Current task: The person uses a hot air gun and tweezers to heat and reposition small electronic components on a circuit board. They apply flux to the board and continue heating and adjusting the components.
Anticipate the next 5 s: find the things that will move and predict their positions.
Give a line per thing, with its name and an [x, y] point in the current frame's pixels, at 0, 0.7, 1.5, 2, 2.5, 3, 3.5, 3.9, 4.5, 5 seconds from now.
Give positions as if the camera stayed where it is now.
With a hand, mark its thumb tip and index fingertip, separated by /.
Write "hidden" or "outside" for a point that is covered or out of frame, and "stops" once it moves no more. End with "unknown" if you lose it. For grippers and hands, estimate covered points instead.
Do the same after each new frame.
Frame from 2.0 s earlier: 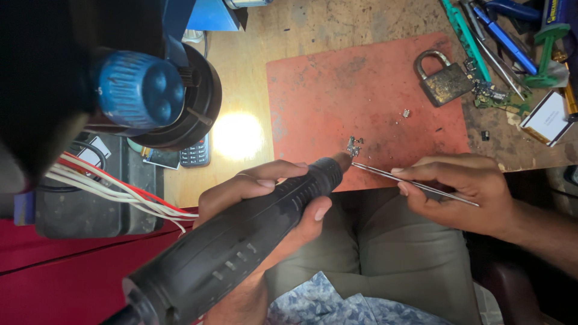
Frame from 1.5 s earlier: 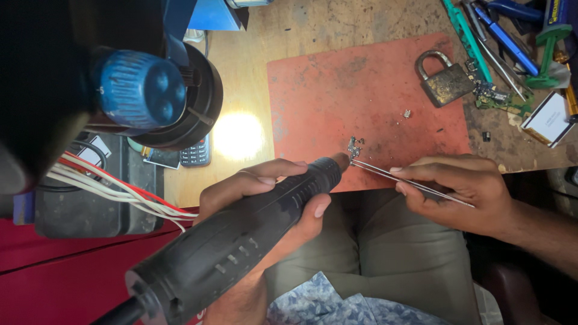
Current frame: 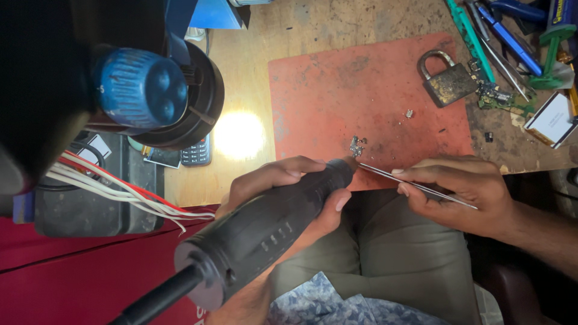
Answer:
black hot air gun: [266, 226] [266, 225] [257, 224] [255, 225] [253, 227] [268, 215] [259, 200] stops
left hand: [345, 198]/[293, 172] [344, 195]/[288, 169] [336, 192]/[280, 168] [335, 192]/[279, 168] [332, 189]/[273, 168] [333, 189]/[280, 169] [326, 175]/[270, 158] stops
right hand: [407, 193]/[398, 170] [406, 194]/[397, 171] [407, 194]/[399, 171] [406, 188]/[403, 164] [407, 183]/[403, 162] [407, 186]/[403, 165] [409, 179]/[405, 159] [411, 182]/[405, 162] stops

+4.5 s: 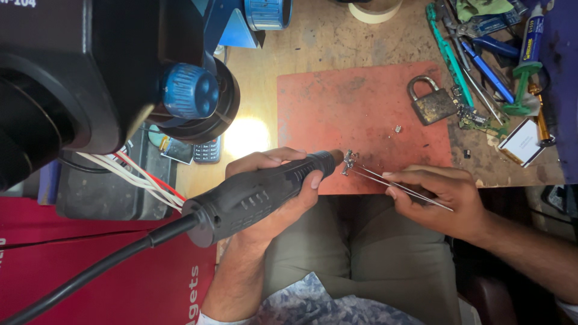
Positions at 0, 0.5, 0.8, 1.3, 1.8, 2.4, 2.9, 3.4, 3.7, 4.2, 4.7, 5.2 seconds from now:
black hot air gun: [259, 191] [258, 192] [269, 195] [267, 197] [265, 199] [261, 202] [259, 202] [256, 202] [259, 202] [265, 203] [270, 202] [262, 204]
left hand: [318, 177]/[272, 155] [318, 177]/[271, 156] [326, 183]/[284, 161] [325, 184]/[284, 164] [325, 183]/[282, 162] [321, 184]/[278, 162] [320, 183]/[276, 162] [317, 183]/[272, 163] [320, 183]/[276, 163] [326, 190]/[283, 165] [331, 188]/[288, 167] [323, 187]/[278, 166]

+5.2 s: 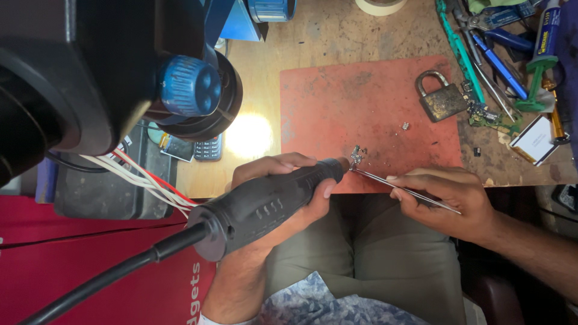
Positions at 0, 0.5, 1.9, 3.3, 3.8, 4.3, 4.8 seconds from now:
black hot air gun: [266, 202] [258, 203] [250, 213] [275, 209] [280, 207] [282, 203] [272, 206]
metal tweezers: [407, 190] [414, 181] [439, 176] [414, 182] [415, 182] [414, 182] [422, 175]
left hand: [329, 185]/[283, 163] [323, 183]/[277, 163] [322, 187]/[272, 167] [338, 188]/[290, 166] [342, 187]/[292, 165] [345, 187]/[298, 163] [336, 186]/[290, 163]
right hand: [400, 198]/[393, 176] [408, 186]/[405, 164] [429, 179]/[428, 160] [412, 191]/[404, 169] [411, 193]/[404, 172] [411, 192]/[403, 170] [416, 183]/[414, 160]

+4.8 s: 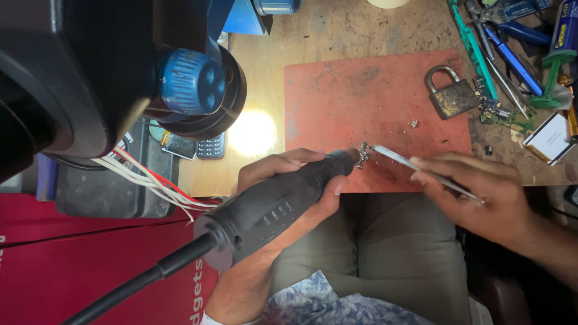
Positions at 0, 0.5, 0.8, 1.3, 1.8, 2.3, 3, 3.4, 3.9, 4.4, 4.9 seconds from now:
metal tweezers: [428, 173] [440, 175] [424, 176] [418, 173] [418, 174] [416, 177] [418, 180] [418, 180] [417, 180] stops
right hand: [421, 181]/[420, 158] [428, 174]/[434, 158] [418, 185]/[417, 163] [414, 185]/[408, 157] [415, 186]/[409, 160] [413, 186]/[408, 162] [415, 191]/[409, 164] [415, 187]/[414, 168] [413, 187]/[412, 168] [414, 184]/[415, 167] [414, 184]/[412, 163]

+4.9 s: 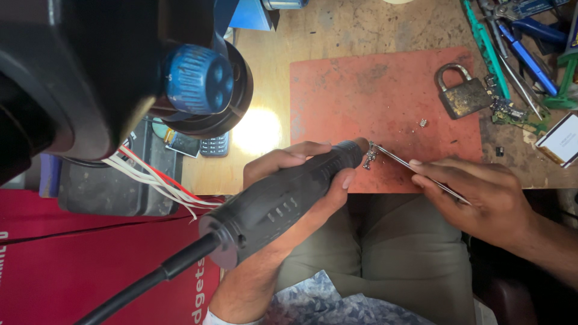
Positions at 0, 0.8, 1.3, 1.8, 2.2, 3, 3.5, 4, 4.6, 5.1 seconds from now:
metal tweezers: [422, 174] [425, 179] [426, 182] [425, 182] [423, 182] [423, 179] [422, 176] [421, 172] [428, 166] [448, 173]
left hand: [347, 175]/[297, 155] [346, 177]/[294, 155] [348, 178]/[299, 157] [352, 179]/[305, 156] [350, 178]/[307, 156] [350, 178]/[304, 156] [351, 178]/[309, 159] [350, 181]/[302, 157] stops
right hand: [420, 183]/[418, 161] [421, 186]/[424, 166] [417, 190]/[418, 163] [417, 191]/[416, 166] [418, 193]/[416, 167] [418, 192]/[416, 164] [418, 185]/[416, 162] [419, 182]/[418, 159] [425, 172]/[425, 152] [437, 173]/[442, 151]

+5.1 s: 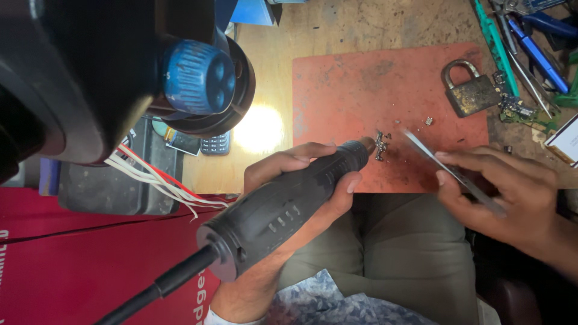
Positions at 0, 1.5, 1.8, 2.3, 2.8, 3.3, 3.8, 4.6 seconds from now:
black hot air gun: [281, 205] [305, 193] [301, 194] [307, 192] [304, 191] [303, 190] [281, 186] [282, 175]
metal tweezers: [453, 172] [440, 165] [440, 165] [441, 167] [436, 165] [434, 165] [418, 165] [418, 156]
left hand: [355, 179]/[306, 156] [367, 177]/[319, 153] [366, 177]/[318, 151] [370, 179]/[322, 149] [367, 176]/[318, 153] [366, 174]/[318, 151] [347, 166]/[297, 144] [338, 158]/[291, 140]
right hand: [442, 172]/[447, 150] [434, 175]/[430, 149] [434, 176]/[432, 151] [436, 174]/[431, 150] [434, 176]/[431, 151] [435, 176]/[431, 151] [418, 172]/[412, 152] [419, 166]/[415, 146]

